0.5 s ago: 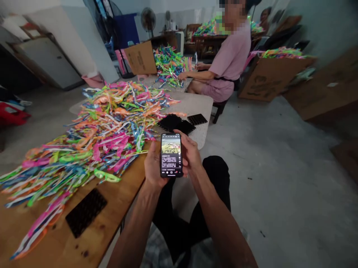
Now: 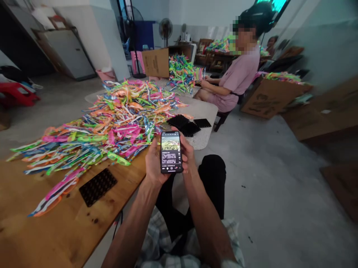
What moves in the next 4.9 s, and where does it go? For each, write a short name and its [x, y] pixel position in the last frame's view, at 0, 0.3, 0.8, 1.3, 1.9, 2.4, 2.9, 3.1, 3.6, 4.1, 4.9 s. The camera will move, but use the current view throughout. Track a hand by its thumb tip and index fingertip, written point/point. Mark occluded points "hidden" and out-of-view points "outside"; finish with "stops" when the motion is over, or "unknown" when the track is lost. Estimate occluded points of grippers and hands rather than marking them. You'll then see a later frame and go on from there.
black smartphone: [171, 152] [173, 152] [182, 154] [193, 155] [192, 154] [189, 152] [187, 152] [186, 153] [184, 154] [188, 156] [180, 145]
left hand: [158, 140]/[182, 142] [159, 139]/[184, 140] [169, 140]/[195, 143] [182, 143]/[205, 145] [184, 143]/[205, 147] [182, 141]/[200, 144] [179, 141]/[198, 144] [179, 142]/[197, 145] [174, 145]/[193, 151] [178, 146]/[199, 151] [168, 136]/[182, 136]

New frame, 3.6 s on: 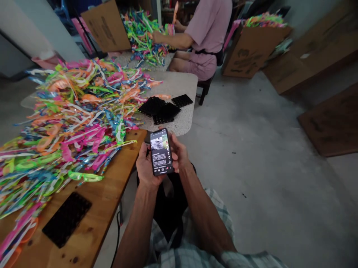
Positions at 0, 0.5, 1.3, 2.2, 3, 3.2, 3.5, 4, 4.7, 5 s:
black smartphone: [161, 152] [167, 153] [154, 142] [151, 140] [149, 143] [150, 145] [151, 146] [146, 143] [145, 146] [149, 150]
left hand: [147, 144]/[171, 146] [152, 144]/[177, 145] [135, 135]/[154, 130] [130, 135]/[157, 130] [130, 138]/[154, 138] [131, 139]/[154, 137] [130, 140]/[153, 138] [127, 138]/[153, 135] [124, 141]/[150, 139] [130, 145]/[149, 142]

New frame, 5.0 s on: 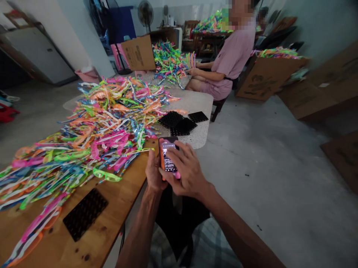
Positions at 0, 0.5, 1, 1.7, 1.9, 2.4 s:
black smartphone: [170, 158] [172, 161] [177, 164] [182, 165] [185, 167] [199, 170]
left hand: [153, 151]/[172, 151] [156, 154]/[176, 155] [160, 155]/[182, 156] [165, 155]/[188, 160] [169, 157]/[194, 164] [189, 157]/[213, 163]
right hand: [166, 170]/[166, 153] [180, 175]/[175, 161] [196, 164]/[188, 151] [202, 155]/[191, 148] [200, 154]/[190, 145] [212, 155]/[200, 146]

